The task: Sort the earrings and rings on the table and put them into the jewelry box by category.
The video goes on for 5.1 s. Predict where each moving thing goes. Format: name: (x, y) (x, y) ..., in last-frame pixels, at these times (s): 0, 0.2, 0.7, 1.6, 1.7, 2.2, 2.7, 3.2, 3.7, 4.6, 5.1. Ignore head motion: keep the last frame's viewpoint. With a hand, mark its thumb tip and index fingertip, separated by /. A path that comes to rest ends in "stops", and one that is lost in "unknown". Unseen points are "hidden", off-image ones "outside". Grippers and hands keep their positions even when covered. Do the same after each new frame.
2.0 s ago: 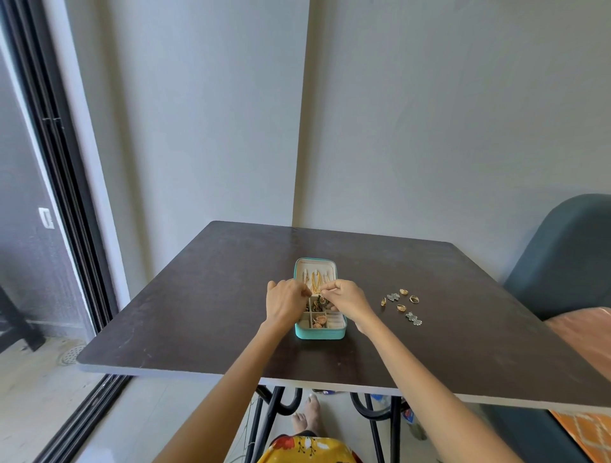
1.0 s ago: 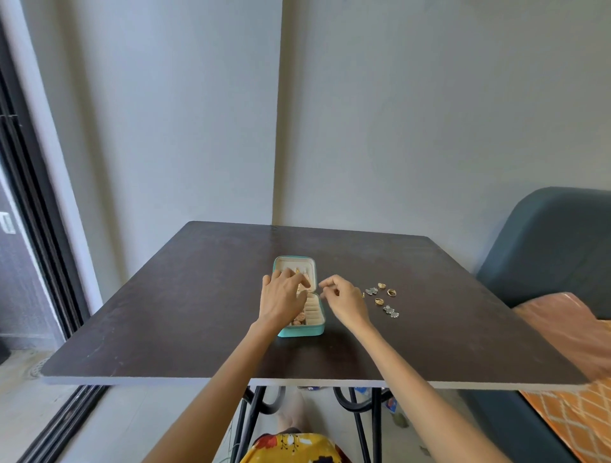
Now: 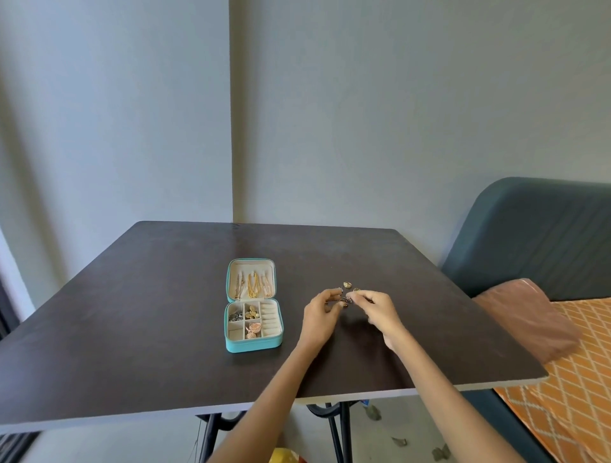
silver earring: (347, 300) (339, 298) (321, 271) (294, 277) (290, 276) (248, 285) hidden hidden hidden hidden hidden
silver earring: (335, 292) (335, 292) (335, 292) (330, 286) (323, 276) (290, 279) (265, 297) (251, 302) (239, 313) (236, 328) (235, 331)
left hand: (340, 304)/(342, 292) (336, 297)/(339, 289) (320, 272)/(320, 263) (292, 271)/(295, 267) (288, 270)/(291, 266) (245, 285)/(247, 280) (240, 316)/(236, 314) (234, 319)/(234, 310) (230, 321)/(230, 315) (231, 314)/(233, 314) (287, 297)/(298, 294)
right hand: (350, 294)/(345, 298) (341, 294)/(334, 296) (346, 279)/(343, 281) (332, 280)/(329, 285) (326, 271)/(322, 274) (290, 274)/(282, 278) (259, 287)/(255, 289) (257, 306)/(253, 297) (249, 317)/(244, 308) (239, 316)/(240, 307) (327, 299)/(331, 295)

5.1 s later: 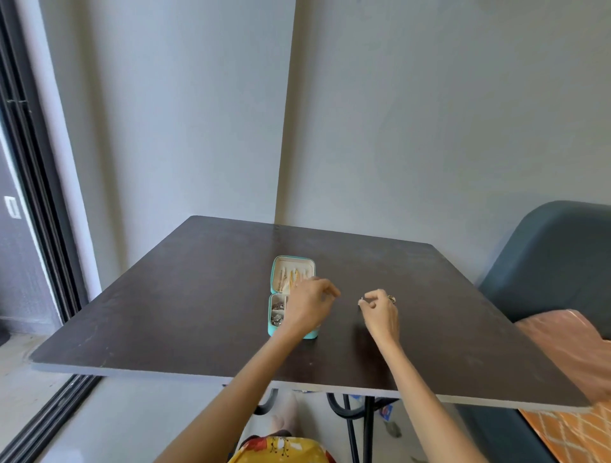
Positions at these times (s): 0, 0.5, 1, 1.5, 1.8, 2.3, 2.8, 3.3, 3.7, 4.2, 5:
gold ring: (360, 305) (363, 298) (332, 289) (306, 294) (307, 292) (306, 296) (305, 298) stops
gold ring: (378, 307) (378, 307) (378, 307) (378, 307) (378, 307) (378, 307) (378, 307) (378, 307) (378, 307) (378, 307) (365, 299)
left hand: (327, 294)/(338, 293) (347, 296)/(353, 292) (333, 287)/(331, 289) (302, 292)/(303, 296) (303, 294)/(304, 294) (304, 294)/(305, 297) (301, 298)/(302, 297) (296, 292)/(302, 296) (295, 298)/(303, 301) (297, 297)/(302, 300) (295, 291)/(297, 290)
right hand: (363, 302)/(366, 298) (364, 297)/(361, 305) (328, 293)/(328, 293) (311, 295)/(308, 292) (311, 295)/(308, 287) (315, 296)/(308, 291) (310, 300)/(306, 294) (309, 299)/(306, 290) (320, 301)/(311, 293) (334, 298)/(324, 290) (364, 296)/(363, 303)

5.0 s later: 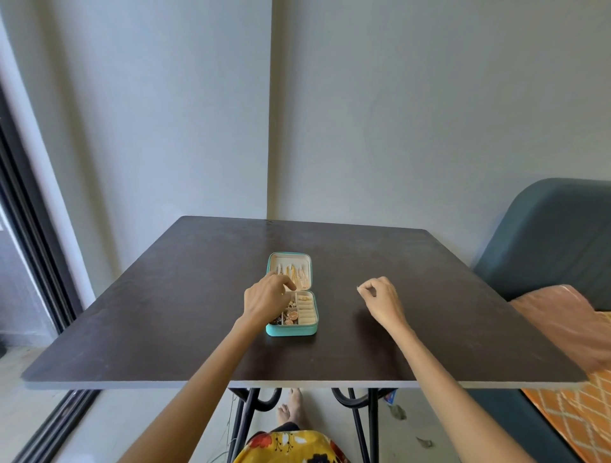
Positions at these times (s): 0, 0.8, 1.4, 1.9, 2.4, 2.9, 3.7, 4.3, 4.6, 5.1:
gold ring: (362, 290) (304, 298) stops
gold band ring: (388, 288) (388, 288) (388, 288) (388, 288) (388, 288) (389, 290) (305, 296) (304, 301) stops
left hand: (291, 288)/(294, 286) (299, 303)/(295, 296) (298, 301)/(297, 293) (299, 300)/(298, 294) (298, 301)/(298, 293) (293, 292)/(297, 288) (297, 306)/(296, 294) stops
right hand: (362, 288)/(361, 295) (305, 294)/(312, 301) (303, 297)/(312, 290) (332, 288)/(335, 287) (390, 290)/(394, 283) (388, 291)/(390, 291) (311, 298)/(308, 295) (307, 302)/(311, 301) (310, 310)/(307, 306) (312, 304)/(306, 305)

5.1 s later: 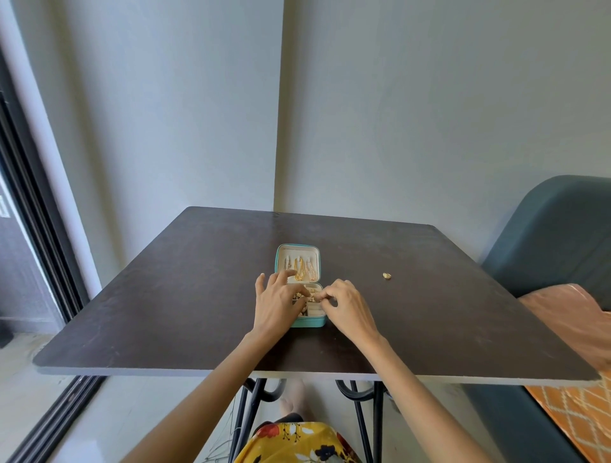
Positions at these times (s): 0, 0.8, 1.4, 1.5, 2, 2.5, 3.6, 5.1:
gold heart ring: (387, 276) (387, 276) (387, 277) (387, 278) (387, 278) (373, 275) (312, 279) (312, 299)
left hand: (305, 294)/(307, 289) (310, 297)/(310, 290) (298, 276)/(298, 275) (293, 269)/(293, 270) (291, 278)/(298, 278) (293, 279)/(300, 276) (314, 280)/(312, 281) (305, 297)/(307, 284)
right hand: (321, 297)/(315, 297) (333, 294)/(316, 292) (381, 284)/(372, 276) (393, 283)/(387, 275) (389, 278)/(389, 275) (374, 274)/(372, 279) (315, 285)/(312, 272) (317, 302)/(310, 292)

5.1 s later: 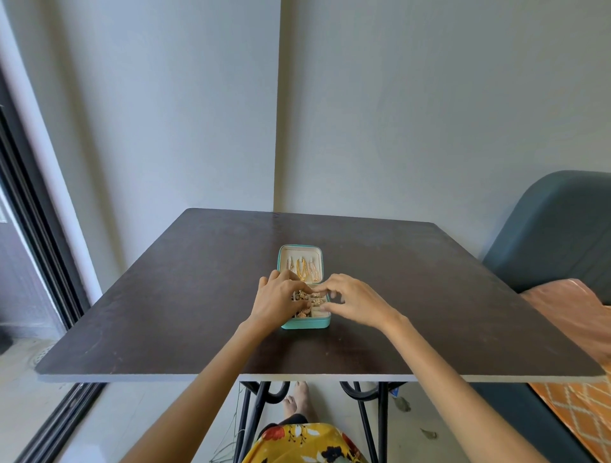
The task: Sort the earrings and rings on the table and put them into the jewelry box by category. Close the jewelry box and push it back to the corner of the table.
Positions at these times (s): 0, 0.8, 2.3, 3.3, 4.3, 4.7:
turquoise jewelry box: (304, 295) (304, 295) (304, 295) (304, 295) (322, 300) (323, 304)
silver earring: hidden hidden hidden (287, 309) (306, 315) hidden
gold ring: (316, 291) (316, 291) (316, 291) (316, 291) (333, 294) hidden
gold ring: (317, 296) (317, 296) (317, 296) (317, 296) (334, 299) hidden
gold band ring: (318, 301) (318, 301) (318, 301) (318, 301) (336, 304) hidden
gold heart ring: (316, 300) (319, 303) hidden (317, 304) (335, 309) hidden
left hand: (309, 297)/(310, 284) (304, 288)/(312, 284) (313, 304)/(316, 295) (275, 281)/(277, 280) (296, 289)/(300, 276) (293, 292)/(301, 278)
right hand: (320, 303)/(314, 293) (346, 306)/(323, 300) (340, 298)/(318, 286) (337, 281)/(333, 274) (340, 286)/(339, 275) (349, 289)/(338, 280)

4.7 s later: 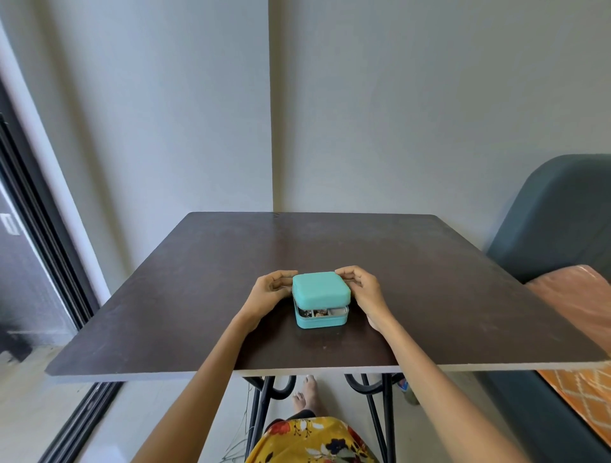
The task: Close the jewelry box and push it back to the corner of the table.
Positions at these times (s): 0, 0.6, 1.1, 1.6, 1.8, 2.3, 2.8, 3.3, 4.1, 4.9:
turquoise jewelry box: (321, 300) (321, 298) (329, 279) (329, 274) (329, 273) (328, 274) (332, 277) stops
left hand: (291, 289)/(298, 275) (314, 323)/(300, 271) (332, 302)/(302, 258) (335, 295)/(298, 254) (335, 294)/(298, 254) (328, 294)/(301, 259) (298, 276)/(313, 262) (299, 274)/(305, 276) (321, 292)/(318, 296) (322, 288)/(319, 281)
right hand: (347, 284)/(335, 275) (339, 278)/(337, 274) (345, 276)/(347, 267) (322, 290)/(345, 259) (323, 291)/(345, 261) (322, 291)/(342, 263) (331, 292)/(343, 263) (332, 291)/(345, 264) (323, 285)/(342, 265) (323, 292)/(326, 288)

